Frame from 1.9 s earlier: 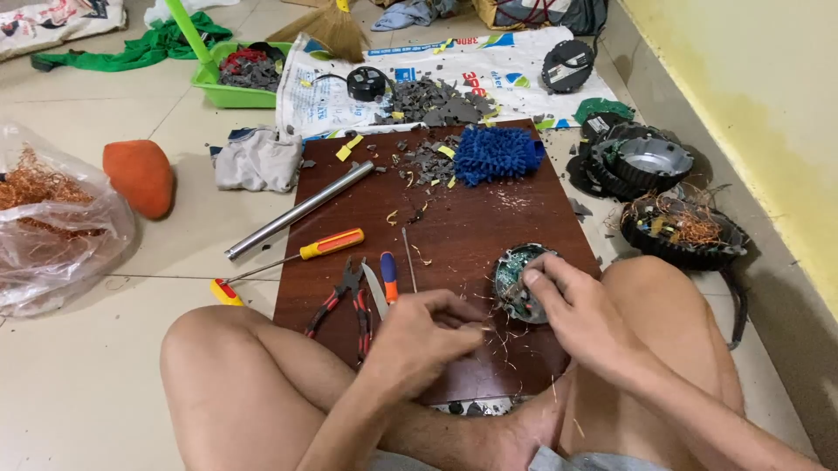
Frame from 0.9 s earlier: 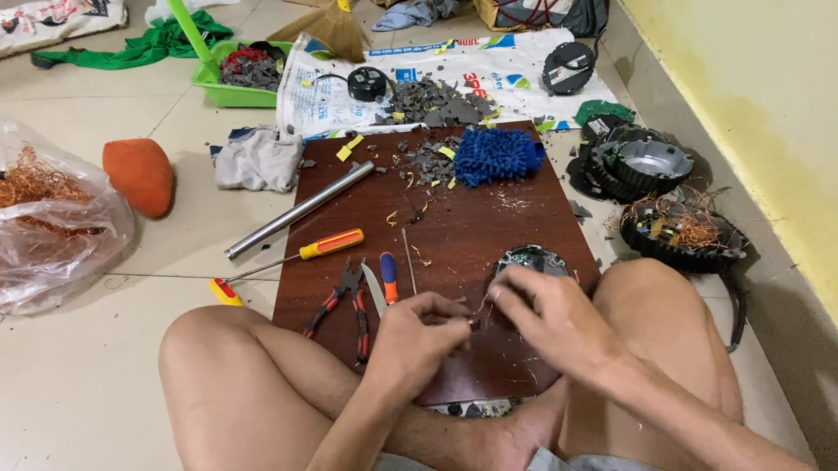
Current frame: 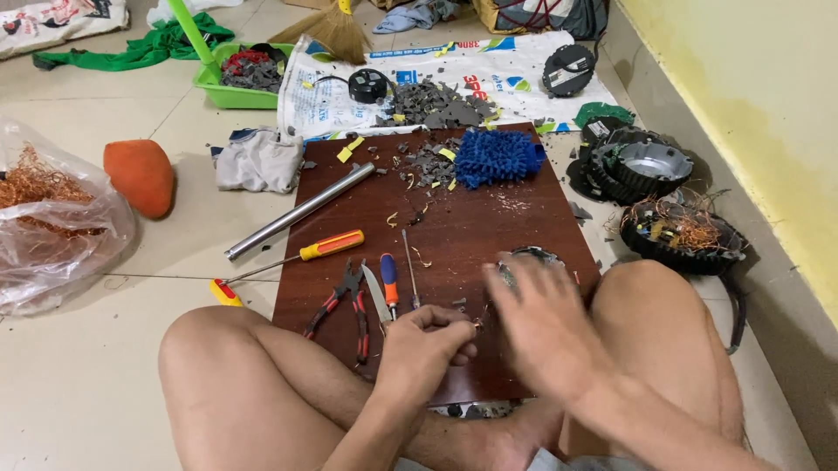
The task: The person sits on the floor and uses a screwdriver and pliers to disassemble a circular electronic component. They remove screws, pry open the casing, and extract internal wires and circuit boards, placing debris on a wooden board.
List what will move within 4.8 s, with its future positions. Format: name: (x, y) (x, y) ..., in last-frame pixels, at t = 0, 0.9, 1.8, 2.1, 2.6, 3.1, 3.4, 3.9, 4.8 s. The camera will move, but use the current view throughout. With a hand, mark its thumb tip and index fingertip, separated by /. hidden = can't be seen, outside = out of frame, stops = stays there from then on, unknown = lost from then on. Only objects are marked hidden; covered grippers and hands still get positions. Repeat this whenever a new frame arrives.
bunch of thin copper wire: (478, 324) (486, 303) (488, 324) (470, 321) (483, 311) (471, 283) (470, 287) (464, 300) (433, 302)
left hand: (464, 331)/(470, 328) (476, 305)/(476, 293) (478, 338)/(478, 330) (458, 336)/(459, 323) (472, 323)/(474, 314) (455, 291)/(458, 282) (456, 290)/(458, 288) (449, 299)/(451, 292) (421, 306)/(421, 302)
right hand: (533, 335)/(493, 265) (504, 329)/(490, 331) (495, 300)/(495, 299) (486, 318)/(487, 329) (500, 286)/(496, 295) (498, 312)/(483, 310) (486, 304)/(471, 278) (477, 331)/(461, 334) (482, 292)/(478, 309)

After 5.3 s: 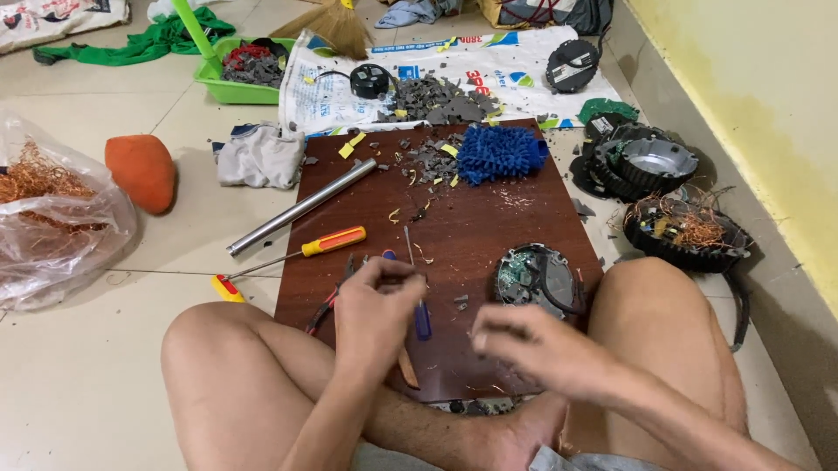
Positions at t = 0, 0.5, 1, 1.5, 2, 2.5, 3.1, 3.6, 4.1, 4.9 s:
bunch of thin copper wire: (429, 284) (432, 298) (417, 318) (501, 319) (513, 266) (680, 237) (555, 327) (491, 341) (453, 329) (423, 319)
left hand: (418, 286)/(416, 278) (416, 295)/(421, 288) (401, 317)/(408, 310) (419, 312)/(425, 305) (505, 282)/(498, 278) (568, 256)/(563, 266) (492, 237)/(555, 280) (506, 279)/(541, 311) (481, 343)/(459, 378) (380, 263)/(393, 274)
right hand: (478, 344)/(480, 359) (543, 277)/(532, 277) (490, 442)/(476, 341) (512, 296)/(495, 307) (512, 271)/(510, 279) (700, 209)/(680, 222) (577, 216)/(545, 255) (489, 338)/(481, 281) (505, 260)/(501, 227) (445, 327)/(443, 332)

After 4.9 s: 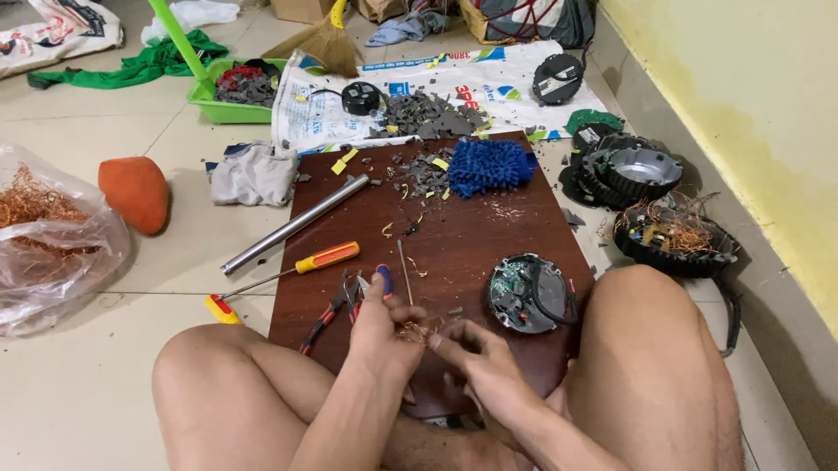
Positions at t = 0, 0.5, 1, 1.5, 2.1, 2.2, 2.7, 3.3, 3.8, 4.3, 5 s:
bunch of thin copper wire: (416, 332) (448, 343) hidden hidden (477, 347) (473, 343) (458, 356) (463, 342) (467, 330) (469, 321) hidden
left hand: (373, 277)/(386, 289) (395, 269)/(422, 296) (452, 296)/(478, 314) (427, 328)/(453, 332) (474, 325)/(524, 322) (444, 321)/(470, 314) (424, 322)/(477, 323) (470, 293)/(451, 325) (443, 307)/(479, 317) (443, 292)/(483, 300) (458, 314)/(460, 329)
right hand: (438, 340)/(436, 345) (474, 314)/(460, 321) (477, 304)/(473, 299) (395, 449)/(384, 371) (475, 287)/(482, 295) (478, 289)/(493, 321) (422, 350)/(442, 346) (463, 311)/(457, 330) (483, 301)/(469, 315) (473, 311)/(471, 305) (708, 215)/(679, 232)

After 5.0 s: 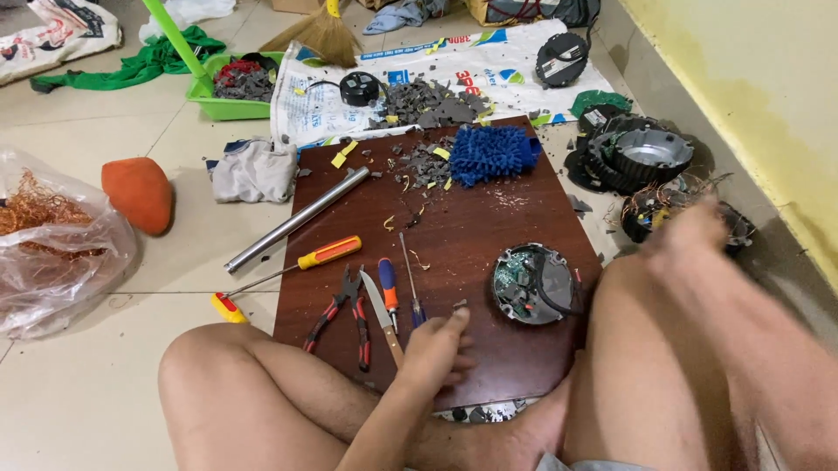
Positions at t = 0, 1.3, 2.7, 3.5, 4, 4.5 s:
round black casing with green circuit board: (536, 284) (535, 281) (504, 305) (509, 304) (518, 291) (510, 291)
thin screwdriver with dark blue handle: (412, 289) (454, 323) (450, 359) (475, 339) (487, 321) (463, 333)
left hand: (459, 312)/(462, 327) (416, 371)/(410, 352) (438, 379)/(451, 372) (473, 377)/(473, 373) (482, 360)/(485, 352) (449, 345)/(467, 337)
right hand: (719, 199)/(689, 218) (549, 273)/(560, 273) (521, 283)/(548, 269) (532, 278)/(542, 272) (542, 267)/(564, 271) (523, 274)/(550, 267)

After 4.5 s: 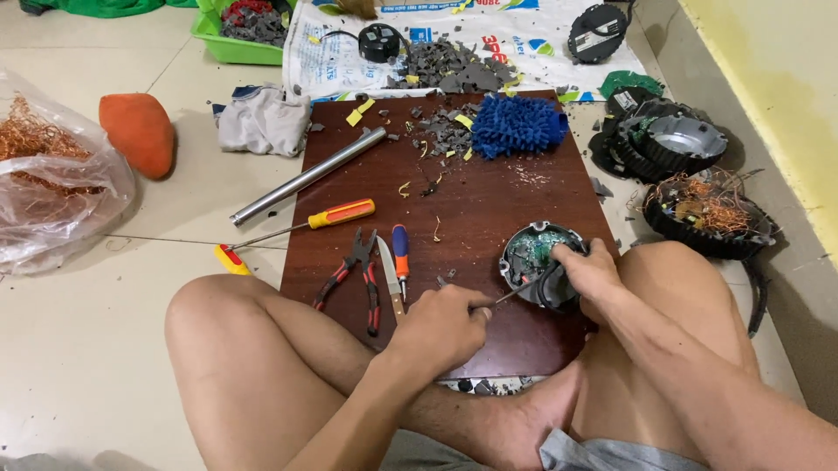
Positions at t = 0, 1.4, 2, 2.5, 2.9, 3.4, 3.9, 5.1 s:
round black casing with green circuit board: (545, 266) (550, 262) (534, 279) (523, 281) (529, 289) (516, 296) (542, 286) (533, 296)
thin screwdriver with dark blue handle: (498, 302) (521, 311) (482, 309) (471, 320) (466, 323) (458, 318) (478, 324) (461, 340)
left hand: (478, 314)/(494, 308) (519, 346)/(522, 321) (459, 325)/(473, 326) (451, 345)/(460, 329) (442, 349)/(454, 336) (433, 333)/(440, 337) (458, 346)/(467, 336) (438, 368)/(445, 352)
right hand: (547, 252)/(573, 249) (559, 242)/(573, 242) (536, 256)/(554, 251) (529, 261)/(541, 260) (537, 266)/(543, 265) (515, 272)/(533, 266) (549, 262)/(561, 254) (538, 274)/(548, 258)

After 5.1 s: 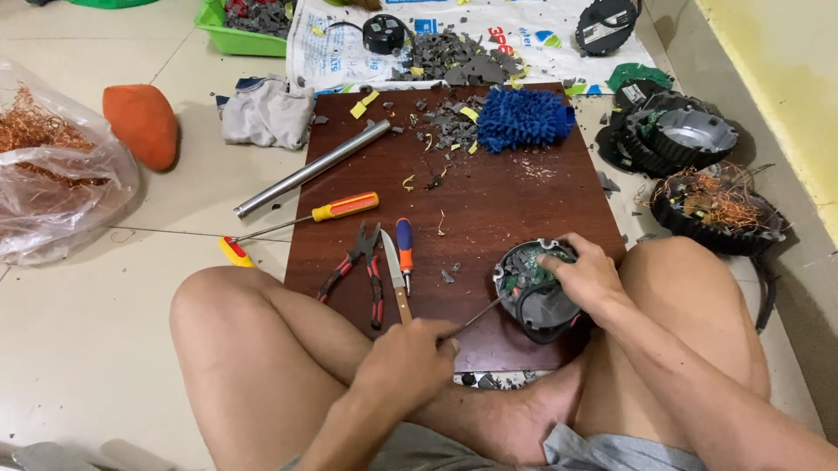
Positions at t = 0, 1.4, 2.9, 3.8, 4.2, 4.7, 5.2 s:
round black casing with green circuit board: (540, 284) (542, 280) (550, 302) (541, 285) (547, 279) (544, 273) (537, 271)
thin screwdriver with dark blue handle: (469, 323) (501, 296) hidden (473, 296) (475, 294) (483, 297) (478, 309)
left hand: (446, 350)/(453, 336) (469, 334)/(464, 337) (514, 348)/(509, 356) (438, 324)/(456, 313) (465, 311)/(470, 305) (463, 314)/(471, 306) (467, 335)/(471, 318)
right hand: (545, 262)/(555, 247) (551, 255)/(540, 234) (536, 266)/(540, 252) (538, 249)/(541, 246) (541, 244)/(546, 241) (543, 238)/(549, 229) (541, 238)/(556, 233)

